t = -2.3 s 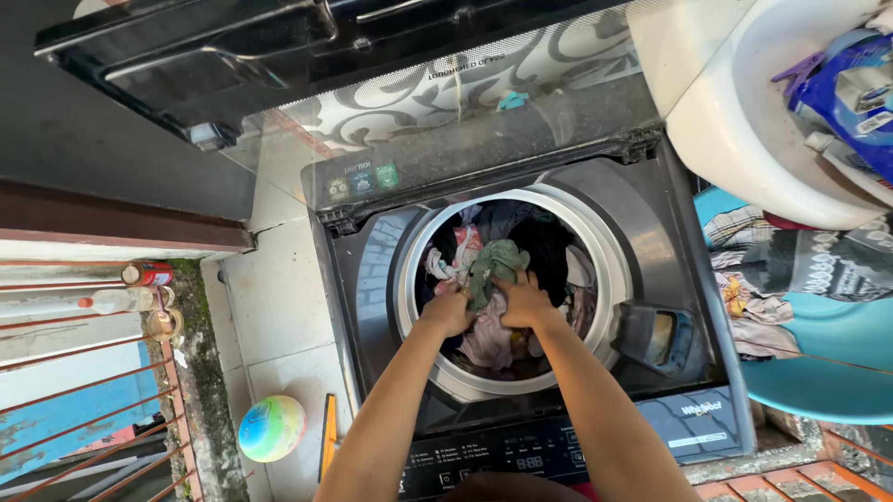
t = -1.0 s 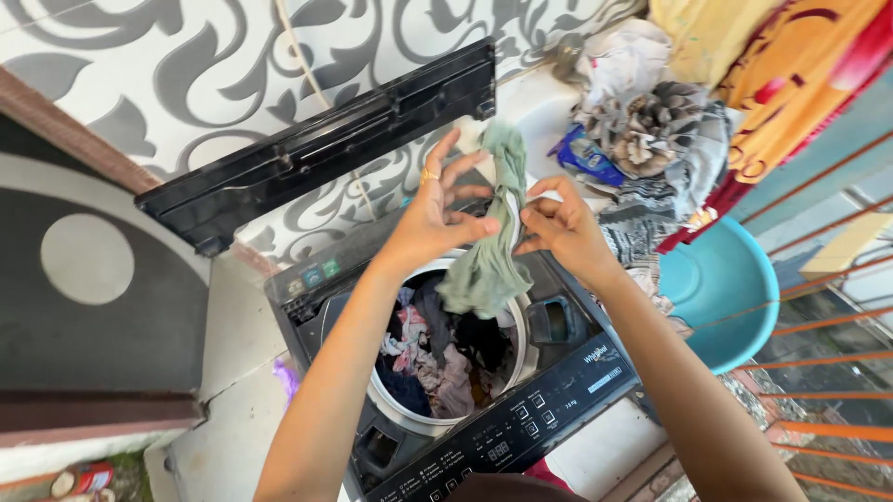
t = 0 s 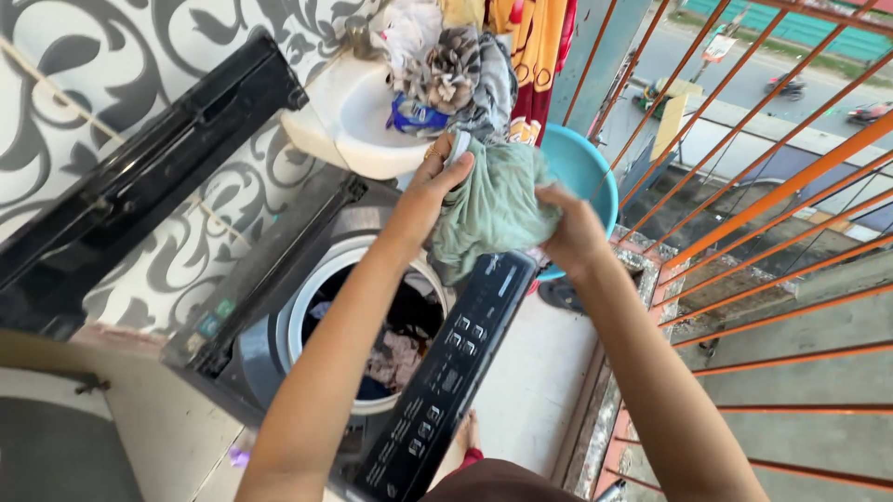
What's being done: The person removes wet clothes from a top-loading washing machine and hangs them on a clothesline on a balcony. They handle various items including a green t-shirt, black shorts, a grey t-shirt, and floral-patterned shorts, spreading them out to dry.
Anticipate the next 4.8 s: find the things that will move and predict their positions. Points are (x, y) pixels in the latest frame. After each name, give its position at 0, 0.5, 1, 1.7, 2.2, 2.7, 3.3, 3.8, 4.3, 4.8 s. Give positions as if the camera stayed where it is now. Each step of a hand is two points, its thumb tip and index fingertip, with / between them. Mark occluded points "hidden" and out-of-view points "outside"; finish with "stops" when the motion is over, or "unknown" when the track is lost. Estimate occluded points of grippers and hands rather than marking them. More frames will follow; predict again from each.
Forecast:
green t-shirt with flower print: (491, 206) (525, 353) (400, 288) (390, 282) (482, 410) (493, 499) outside outside hidden hidden
left hand: (471, 151)/(482, 136) (486, 301)/(486, 258) (378, 277)/(348, 241) (326, 226)/(314, 200) (422, 245)/(432, 234) (650, 113)/(634, 112) (590, 333)/(611, 321) (691, 307)/(752, 281) unknown
right hand: (540, 185)/(524, 171) (517, 307)/(498, 282) (461, 280)/(464, 261) (507, 290)/(516, 294) outside outside outside unknown

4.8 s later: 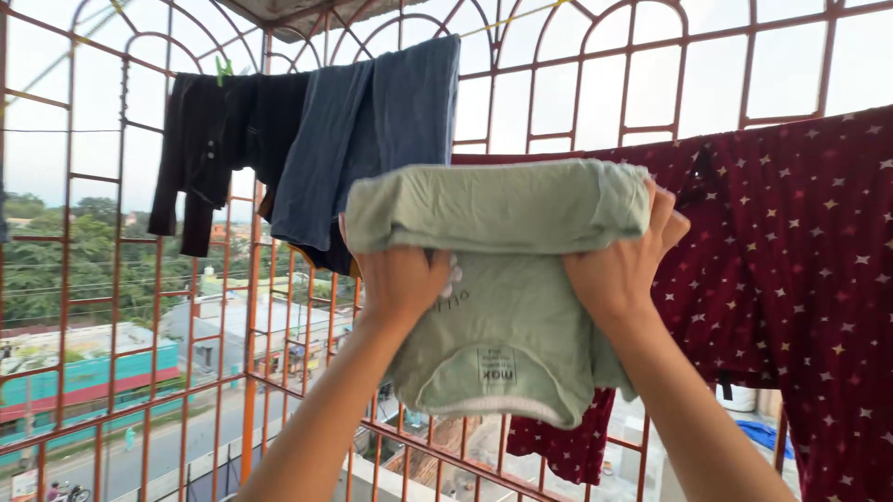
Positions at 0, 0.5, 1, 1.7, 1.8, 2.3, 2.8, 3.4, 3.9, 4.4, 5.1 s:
green t-shirt with flower print: (500, 286) (520, 147) (532, 123) (519, 126) (513, 128) (506, 139) (510, 109) hidden hidden hidden hidden
left hand: (449, 245)/(436, 209) (469, 120)/(449, 67) (452, 53)/(453, 55) (425, 69)/(415, 67) (420, 62)/(402, 51) (417, 85)/(411, 90) (423, 86)/(424, 66) (240, 339)/(237, 348) outside outside outside
right hand: (568, 229)/(595, 182) (597, 131)/(626, 66) (584, 39)/(611, 35) (626, 38)/(631, 33) (622, 38)/(627, 30) (613, 59)/(611, 53) (594, 27)/(615, 3) (352, 312)/(354, 315) outside outside outside

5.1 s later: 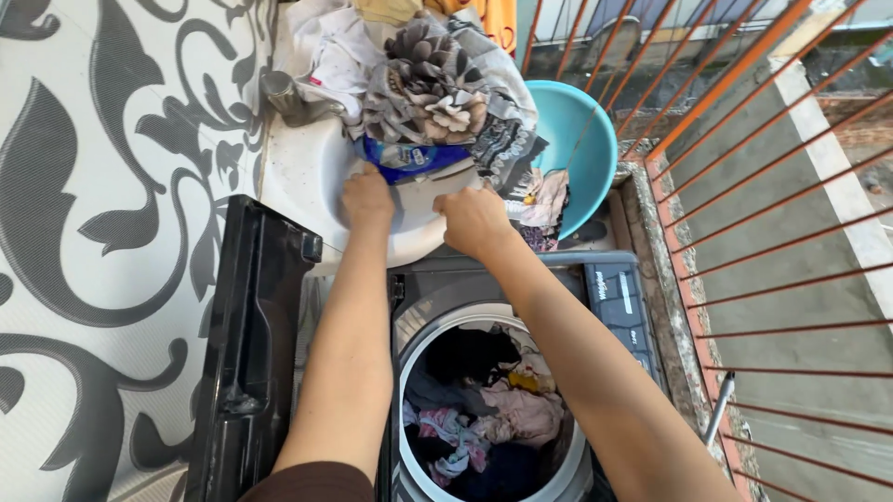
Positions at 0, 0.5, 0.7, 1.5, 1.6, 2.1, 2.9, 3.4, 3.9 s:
purple clothespin: hidden (495, 116) (627, 88) hidden hidden hidden hidden hidden hidden
left hand: (377, 188)/(368, 175) (503, 140)/(500, 101) (636, 98)/(616, 69) unknown
right hand: (455, 226)/(438, 212) (499, 159)/(525, 120) (688, 131)/(680, 77) unknown

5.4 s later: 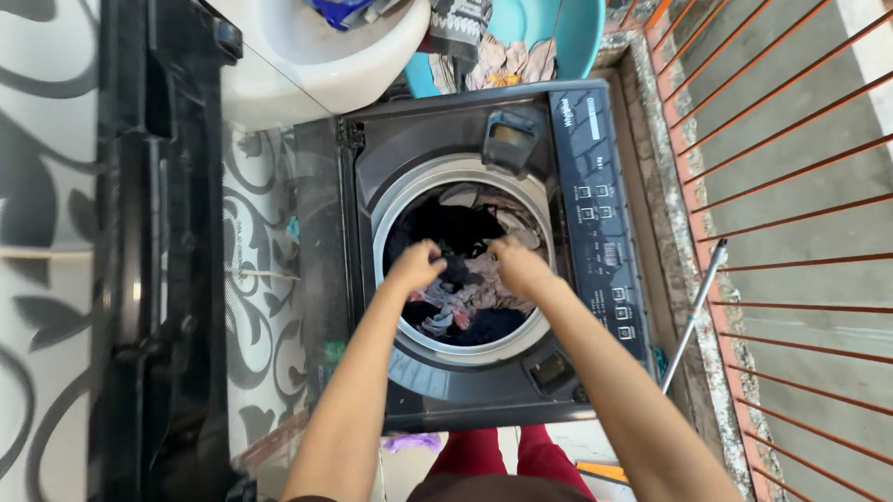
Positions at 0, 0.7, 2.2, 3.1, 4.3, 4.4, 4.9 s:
black camisole: (455, 226) (455, 226) outside outside outside outside hidden
left hand: (445, 263)/(437, 252) (429, 269)/(436, 263) outside outside outside (809, 330)/(818, 338) unknown
right hand: (503, 269)/(493, 251) (493, 308)/(484, 295) outside outside outside outside unknown

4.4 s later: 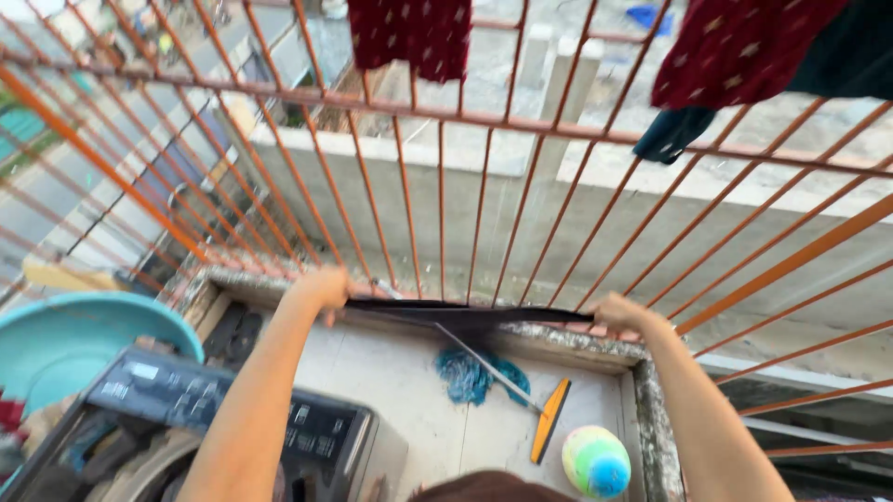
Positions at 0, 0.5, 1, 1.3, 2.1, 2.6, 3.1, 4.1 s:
black camisole: (472, 318) (520, 145) (452, 341) (472, 281) outside outside hidden hidden
left hand: (335, 309)/(351, 302) (233, 107)/(244, 72) (329, 259)/(345, 253) (322, 186)/(345, 187) unknown
right hand: (598, 321)/(578, 322) (809, 154)/(786, 144) (617, 279)/(601, 276) (684, 205)/(648, 207) outside unknown

